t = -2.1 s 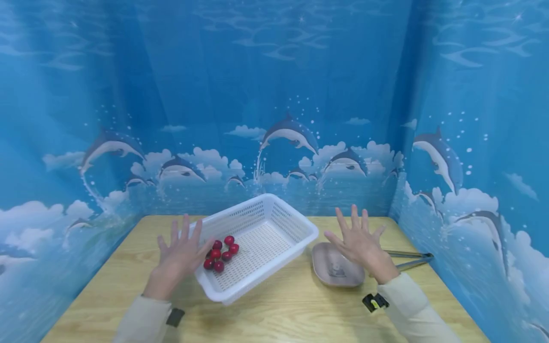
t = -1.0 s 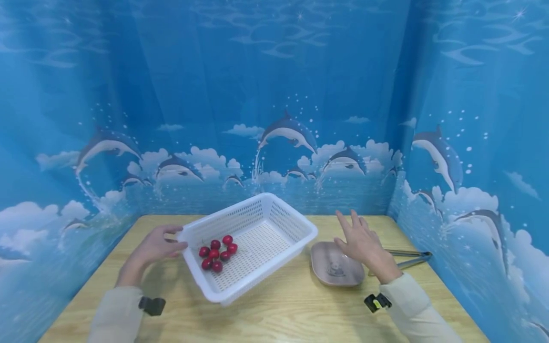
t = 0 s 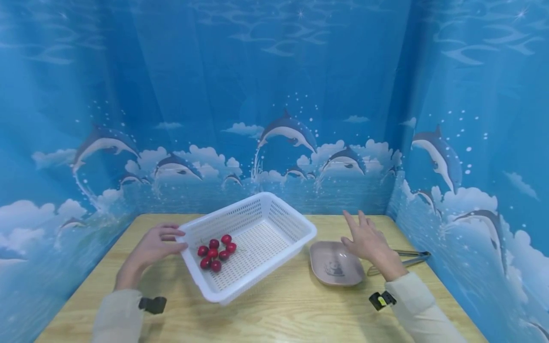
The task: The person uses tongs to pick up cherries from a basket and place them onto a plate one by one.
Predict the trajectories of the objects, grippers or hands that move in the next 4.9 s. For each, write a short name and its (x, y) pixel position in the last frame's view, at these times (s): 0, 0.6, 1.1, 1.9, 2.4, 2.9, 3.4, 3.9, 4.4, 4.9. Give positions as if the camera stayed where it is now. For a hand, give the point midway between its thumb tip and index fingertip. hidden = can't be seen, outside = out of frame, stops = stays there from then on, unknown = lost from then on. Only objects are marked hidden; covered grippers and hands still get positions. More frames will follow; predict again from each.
metal tongs: (406, 258) (406, 258) (406, 258) (406, 258) (390, 257) (389, 253) (391, 245) (387, 228) (375, 218) (359, 214)
right hand: (343, 226) (359, 228) (375, 233) (397, 258) (396, 260) (394, 258) (394, 248) (383, 233) (373, 221) (355, 217)

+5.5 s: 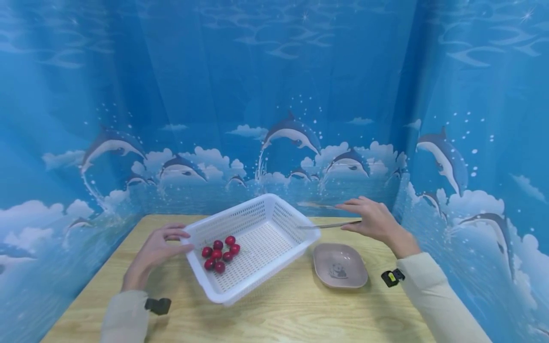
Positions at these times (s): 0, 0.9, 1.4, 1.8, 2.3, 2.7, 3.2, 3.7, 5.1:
metal tongs: (341, 216) (315, 212) (302, 211) (290, 211) (279, 214) (269, 218) (259, 222) (254, 224) (261, 219)
dark red cherry: (235, 250) (235, 250) (235, 250) (235, 250) (235, 250) (235, 250) (235, 250) (235, 250) (237, 238)
right hand: (337, 219) (311, 216) (296, 215) (285, 215) (274, 219) (264, 221) (255, 225) (252, 227) (258, 222)

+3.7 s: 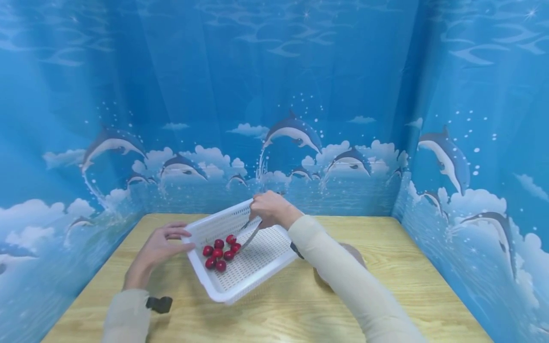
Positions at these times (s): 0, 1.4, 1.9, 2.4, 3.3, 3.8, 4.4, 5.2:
metal tongs: (255, 223) (262, 218) (268, 213) (276, 212) (286, 219) (291, 221) (299, 220) (317, 220)
dark red cherry: (236, 248) (238, 237) (238, 230) (242, 228) (249, 233) (251, 235) (260, 232) (277, 231)
right hand: (253, 226) (259, 221) (265, 215) (272, 215) (282, 222) (286, 224) (295, 223) (314, 224)

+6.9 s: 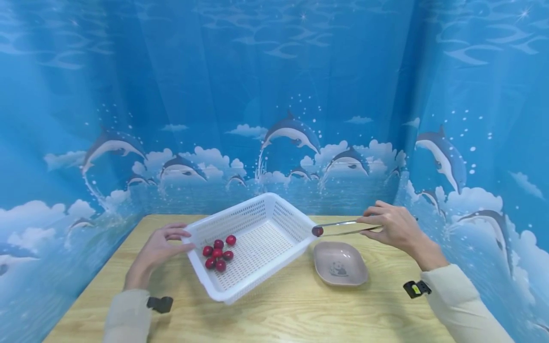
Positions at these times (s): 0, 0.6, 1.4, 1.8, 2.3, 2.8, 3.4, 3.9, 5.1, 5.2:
metal tongs: (362, 226) (369, 231) (367, 240) (365, 244) (365, 246) (370, 241) (366, 231) (358, 223) (313, 210) (310, 209)
dark red cherry: (317, 231) (325, 236) (327, 246) (328, 252) (326, 254) (323, 262) stops
right hand: (357, 229) (363, 235) (364, 245) (363, 248) (363, 250) (367, 244) (360, 235) (353, 226) (302, 216) (298, 216)

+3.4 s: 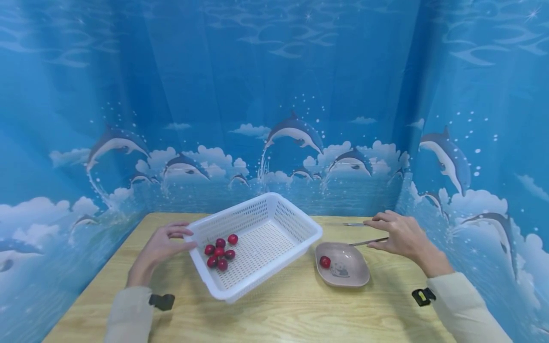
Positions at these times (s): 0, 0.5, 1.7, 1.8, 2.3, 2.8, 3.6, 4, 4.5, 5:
metal tongs: (369, 232) (360, 224) (315, 210) (312, 209) (288, 211) (278, 213) (263, 216) (256, 218) (249, 221) (247, 224)
right hand: (362, 236) (355, 227) (304, 216) (301, 216) (284, 215) (273, 217) (260, 218) (254, 220) (249, 223) (248, 226)

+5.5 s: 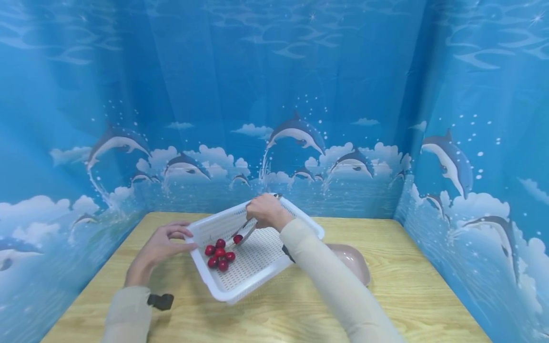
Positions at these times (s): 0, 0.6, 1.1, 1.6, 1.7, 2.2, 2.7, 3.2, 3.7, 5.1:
metal tongs: (252, 222) (261, 217) (270, 216) (275, 213) (276, 213) (277, 214) (283, 211) (293, 214) (293, 218) (306, 223)
red cherry: (238, 238) (240, 234) (245, 232) (247, 228) (248, 226) (249, 228) (252, 222) (261, 223) (260, 228) (271, 232)
red cherry: (230, 256) (230, 255) (234, 251) (233, 247) (235, 248) (237, 253) (244, 257) stops
right hand: (252, 224) (259, 221) (267, 220) (270, 218) (271, 216) (271, 218) (278, 213) (288, 216) (288, 221) (302, 226)

